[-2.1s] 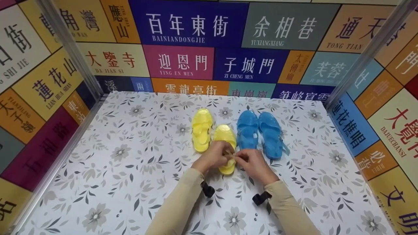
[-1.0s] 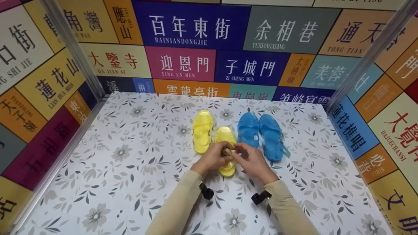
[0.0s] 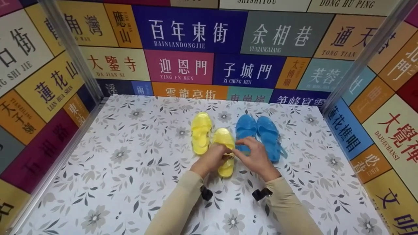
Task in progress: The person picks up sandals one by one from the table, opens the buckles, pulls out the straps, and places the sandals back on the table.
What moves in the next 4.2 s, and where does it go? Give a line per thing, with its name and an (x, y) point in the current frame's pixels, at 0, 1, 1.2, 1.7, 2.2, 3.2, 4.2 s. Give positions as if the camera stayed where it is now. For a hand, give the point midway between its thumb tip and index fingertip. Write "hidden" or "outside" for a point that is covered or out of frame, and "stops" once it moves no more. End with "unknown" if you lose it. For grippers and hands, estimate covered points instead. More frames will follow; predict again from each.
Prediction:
right hand: (238, 144) (231, 153) stops

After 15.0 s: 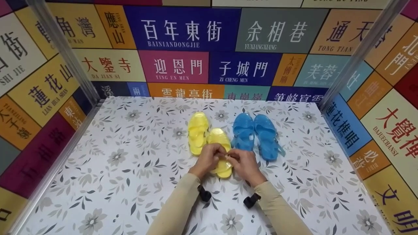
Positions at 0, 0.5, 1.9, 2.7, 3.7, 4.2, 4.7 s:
left hand: (226, 151) (231, 151) (225, 151) (230, 145) (222, 163) (222, 160) (222, 155)
right hand: (231, 152) (231, 152) (231, 152) (231, 153) (230, 168) (230, 166) (231, 161)

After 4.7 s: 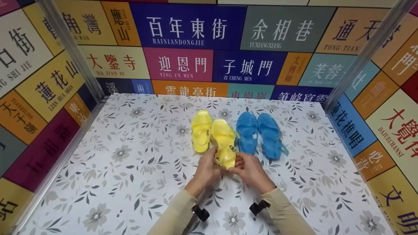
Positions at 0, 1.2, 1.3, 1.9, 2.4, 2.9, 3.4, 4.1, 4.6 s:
yellow jelly sandal: (224, 143) (224, 132) stops
left hand: (225, 153) (222, 140) (221, 140) (223, 142) (234, 158) (248, 150) (247, 145) (246, 146) (245, 152)
right hand: (234, 159) (231, 145) (230, 145) (232, 145) (246, 153) (261, 150) (257, 148) (258, 147) (257, 154)

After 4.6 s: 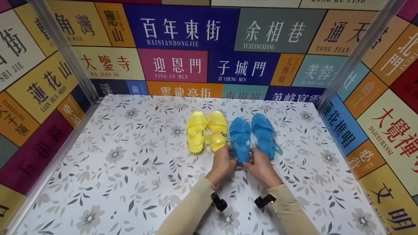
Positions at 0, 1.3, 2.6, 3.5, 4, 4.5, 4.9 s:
blue jelly sandal: (240, 140) (240, 150) stops
left hand: (239, 152) (237, 164) (235, 161) (234, 155) stops
right hand: (251, 153) (252, 168) (254, 165) (237, 148) (237, 152) stops

